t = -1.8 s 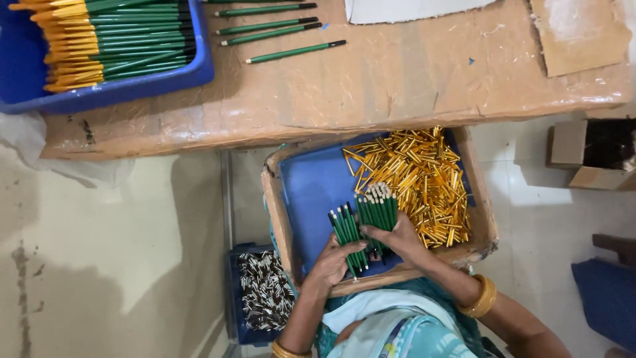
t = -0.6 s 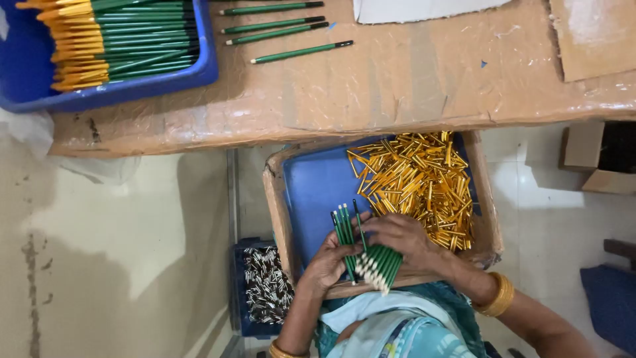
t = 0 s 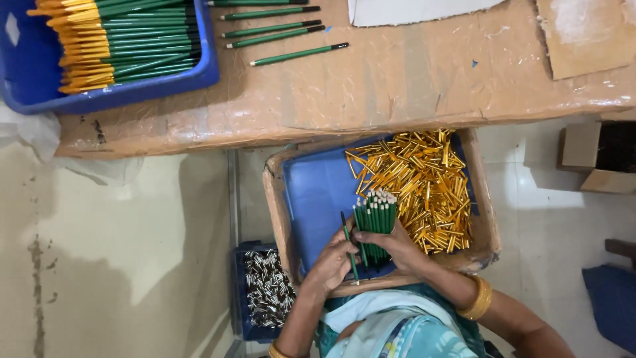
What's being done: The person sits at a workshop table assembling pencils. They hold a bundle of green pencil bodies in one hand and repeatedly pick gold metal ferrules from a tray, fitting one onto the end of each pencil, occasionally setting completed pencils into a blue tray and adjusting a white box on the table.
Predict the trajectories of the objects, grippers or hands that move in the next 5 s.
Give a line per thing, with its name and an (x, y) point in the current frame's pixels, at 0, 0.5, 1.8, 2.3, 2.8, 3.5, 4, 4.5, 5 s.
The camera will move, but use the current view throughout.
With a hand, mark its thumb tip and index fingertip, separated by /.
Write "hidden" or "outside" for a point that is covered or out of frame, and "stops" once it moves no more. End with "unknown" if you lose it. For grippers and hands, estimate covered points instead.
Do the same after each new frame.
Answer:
bundle of green pencil bodies: (376, 221) (373, 258) (423, 110) (507, 64) (501, 51) outside outside outside outside
white cardboard box: (422, 10) (422, 10) (422, 10) (422, 10) outside outside outside outside outside
left hand: (354, 249)/(359, 221) (357, 201)/(386, 202) (429, 77)/(428, 47) outside outside outside outside outside outside
right hand: (359, 238)/(357, 225) (374, 238)/(364, 224) (424, 182)/(454, 116) (481, 54)/(499, 62) (480, 33)/(497, 40) outside outside outside outside

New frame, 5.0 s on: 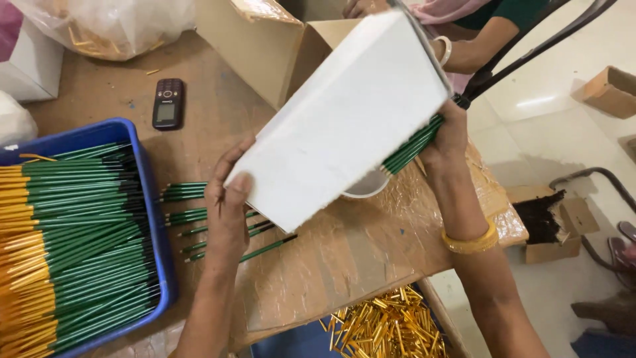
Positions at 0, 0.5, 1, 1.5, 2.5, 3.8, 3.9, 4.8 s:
bundle of green pencil bodies: (421, 139) (510, 142) (491, 156) (477, 133) (403, 318) outside outside outside
white cardboard box: (340, 119) (346, 156) (351, 162) stops
gold ferrule tip: hidden hidden hidden hidden hidden hidden (331, 354) outside
left hand: (242, 176)/(248, 142) (321, 201)/(303, 151) (417, 257)/(415, 214) (472, 297)/(490, 253) outside outside outside outside
right hand: (432, 95)/(428, 91) (522, 105)/(534, 114) (482, 125)/(496, 129) (476, 107)/(489, 113) outside (334, 331)/(325, 323) (336, 330)/(333, 325) (328, 352)/(334, 353)

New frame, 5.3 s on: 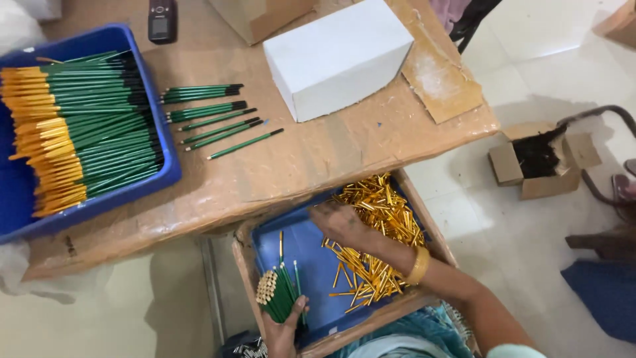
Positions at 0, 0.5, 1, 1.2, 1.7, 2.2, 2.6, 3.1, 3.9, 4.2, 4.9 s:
bundle of green pencil bodies: (277, 296) (294, 282) (297, 299) (283, 298) (275, 288) (285, 283) (297, 286) (288, 284) (307, 284) (298, 291) (282, 279)
green pencil body: (298, 280) (321, 265) (310, 275) (310, 275) (295, 270) (283, 268) (272, 267) stops
green pencil body: hidden hidden hidden hidden hidden (287, 267) (304, 261) (302, 240) (255, 246) stops
gold ferrule tip: hidden (326, 230) (303, 249) (303, 249) (292, 240) (275, 242) stops
gold ferrule tip: hidden hidden hidden hidden hidden (267, 237) (302, 243) (280, 235) (235, 220) stops
left hand: (303, 296)/(291, 286) (315, 284)/(316, 277) (310, 297)/(299, 287) (306, 296)/(300, 292) (299, 287)/(288, 279) (308, 284)/(307, 278) (311, 287)/(300, 282) (313, 288)/(307, 285) (320, 281)/(309, 270) (310, 296)/(299, 279) (305, 279)/(302, 272)
right hand: (318, 222)/(313, 210) (330, 226)/(328, 233) (323, 221)/(324, 218) (327, 216)/(315, 204) (333, 205)/(326, 200) (319, 225)/(320, 232) (324, 236)/(317, 231) (320, 225)/(318, 223) (326, 232)/(329, 237) (330, 217)/(323, 211) (325, 212)/(321, 210)

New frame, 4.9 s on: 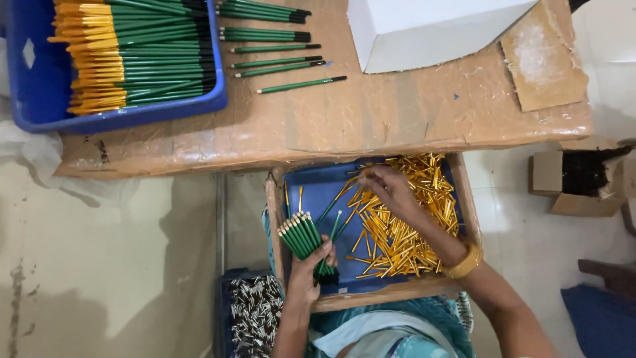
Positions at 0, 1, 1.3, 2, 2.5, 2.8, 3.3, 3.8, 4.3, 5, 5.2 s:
bundle of green pencil bodies: (304, 241) (308, 248) (303, 241) (332, 255) (302, 243) (307, 242) (326, 254) (304, 250) (310, 239) (302, 251) (308, 240)
left hand: (329, 247)/(326, 239) (328, 258)/(326, 257) (325, 251)/(322, 243) (332, 260)/(325, 246) (328, 251)/(323, 242) (330, 249)/(329, 243) (334, 251)/(331, 243) (328, 257)/(323, 254) (333, 246)/(333, 240) (324, 257)/(320, 250) (331, 245)/(326, 236)
right hand: (364, 185)/(361, 181) (359, 194)/(351, 184) (359, 191)/(356, 188) (345, 204)/(345, 205) (346, 193)/(346, 191) (356, 195)/(353, 202) (349, 205)/(351, 210) (353, 185)/(348, 173) (358, 198)/(355, 202) (347, 182)/(342, 172) (350, 183)/(349, 174)

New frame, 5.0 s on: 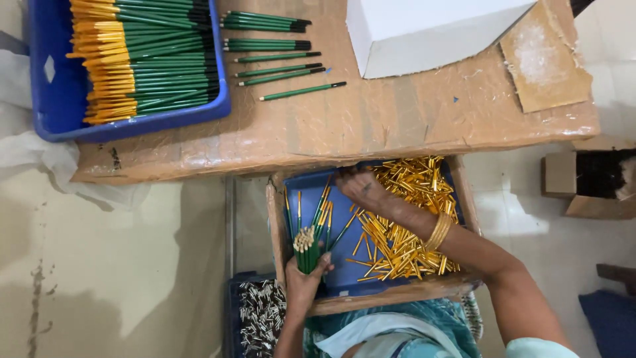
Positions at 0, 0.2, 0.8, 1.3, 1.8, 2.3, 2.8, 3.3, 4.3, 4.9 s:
bundle of green pencil bodies: (306, 251) (311, 239) (318, 238) (329, 239) (301, 239) (307, 244) (311, 248) (319, 255) (314, 241) (325, 237)
left hand: (328, 256)/(324, 250) (334, 245)/(330, 235) (344, 244)/(336, 236) (343, 246)/(338, 237) (326, 253)/(319, 241) (332, 248)/(330, 242) (337, 256)/(335, 247) (325, 268)/(318, 251) (334, 249)/(330, 243) (347, 245)/(347, 239)
right hand: (350, 182)/(345, 172) (352, 183)/(351, 174) (359, 194)/(353, 202) (354, 206)/(356, 213) (354, 189)/(352, 184) (365, 201)/(362, 205) (366, 215)/(364, 220) (395, 194)/(393, 195) (375, 173)/(376, 165) (370, 204)/(367, 209)

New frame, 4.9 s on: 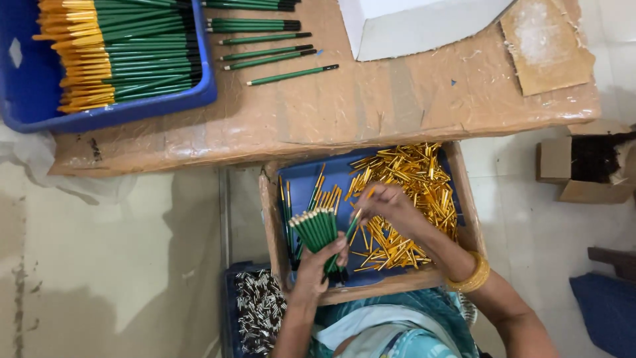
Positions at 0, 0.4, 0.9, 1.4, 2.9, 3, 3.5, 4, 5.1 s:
bundle of green pencil bodies: (318, 233) (311, 250) (300, 234) (304, 233) (316, 236) (328, 244) (298, 237) (313, 236) (310, 235)
left hand: (340, 242)/(340, 235) (326, 255)/(321, 246) (320, 241)/(315, 233) (327, 239)/(327, 232) (335, 240)/(333, 232) (331, 246)/(324, 234) (321, 239)/(321, 230) (335, 243)/(332, 233) (331, 241)/(335, 234)
right hand: (363, 200)/(360, 205) (360, 181)/(355, 173) (351, 181)/(356, 182) (358, 186)/(354, 189) (351, 202)/(350, 207) (348, 204)/(349, 205) (346, 185)/(343, 184) (352, 200)/(352, 203) (360, 192)/(356, 196)

